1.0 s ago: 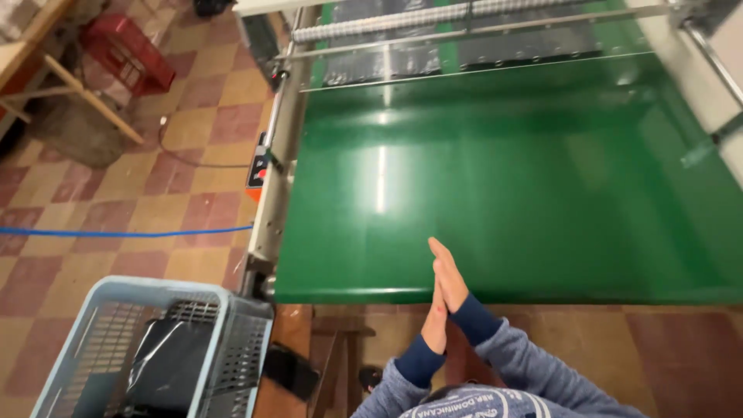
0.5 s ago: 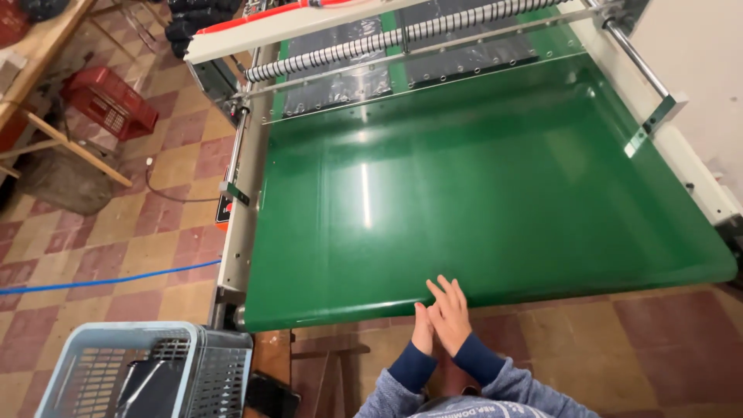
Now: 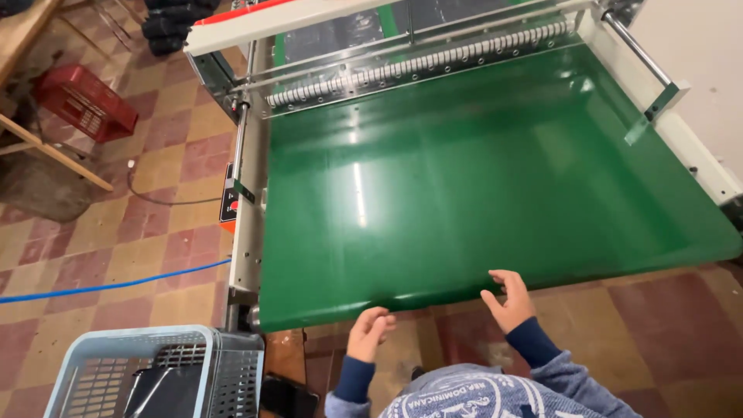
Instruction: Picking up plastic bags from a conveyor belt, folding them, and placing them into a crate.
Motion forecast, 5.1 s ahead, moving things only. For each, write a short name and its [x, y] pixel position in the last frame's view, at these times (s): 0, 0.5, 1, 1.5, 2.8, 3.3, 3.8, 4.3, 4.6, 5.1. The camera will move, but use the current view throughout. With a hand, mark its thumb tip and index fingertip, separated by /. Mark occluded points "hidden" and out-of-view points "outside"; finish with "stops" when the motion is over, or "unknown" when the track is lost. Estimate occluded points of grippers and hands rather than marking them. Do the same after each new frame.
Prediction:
narrow black plastic bag stack: [334, 41] [334, 41] [334, 41] [334, 41] [384, 130] [388, 122] [400, 152] [403, 184] [410, 203] [431, 271]
left hand: [384, 317]/[386, 311] [384, 333]/[368, 310] [410, 341]/[390, 305] [367, 337]/[358, 302] [317, 207]/[317, 210] [346, 188]/[335, 182] [299, 165]/[331, 169] [361, 281]/[348, 247] [356, 285]/[350, 261] [384, 262]/[394, 278]
right hand: [484, 291]/[489, 272] [452, 316]/[458, 281] [446, 328]/[442, 284] [453, 325]/[439, 279] [420, 94]/[422, 91] [423, 110]/[428, 98] [479, 190]/[467, 183] [456, 231]/[445, 218] [403, 281]/[388, 248] [454, 324]/[450, 311]

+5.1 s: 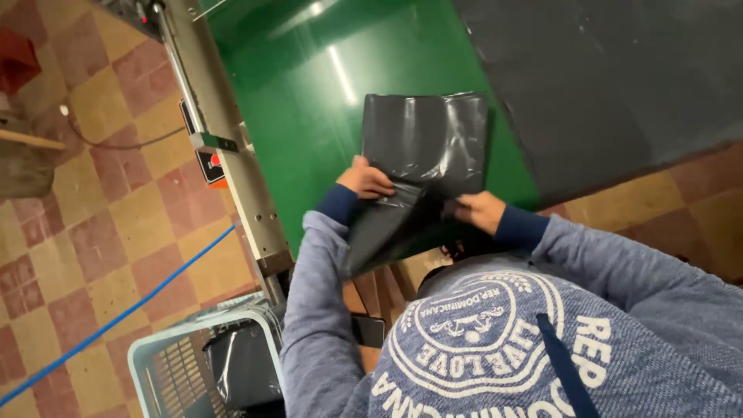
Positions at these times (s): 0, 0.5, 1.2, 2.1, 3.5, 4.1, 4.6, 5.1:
narrow black plastic bag stack: [420, 168] [411, 147] [400, 133] stops
wide black plastic bag stack: [609, 81] [609, 81] [539, 67] outside [564, 31] [602, 29] [637, 14] outside
left hand: [371, 171]/[386, 183] [377, 176]/[356, 173] [524, 196]/[519, 197] outside [480, 58]/[445, 57] [630, 125]/[617, 117] [594, 6]/[574, 26] outside/[637, 2]
right hand: [453, 209]/[447, 199] [507, 171]/[492, 175] [717, 128]/[722, 112] outside outside [635, 106]/[617, 80] [729, 26]/[714, 25] outside

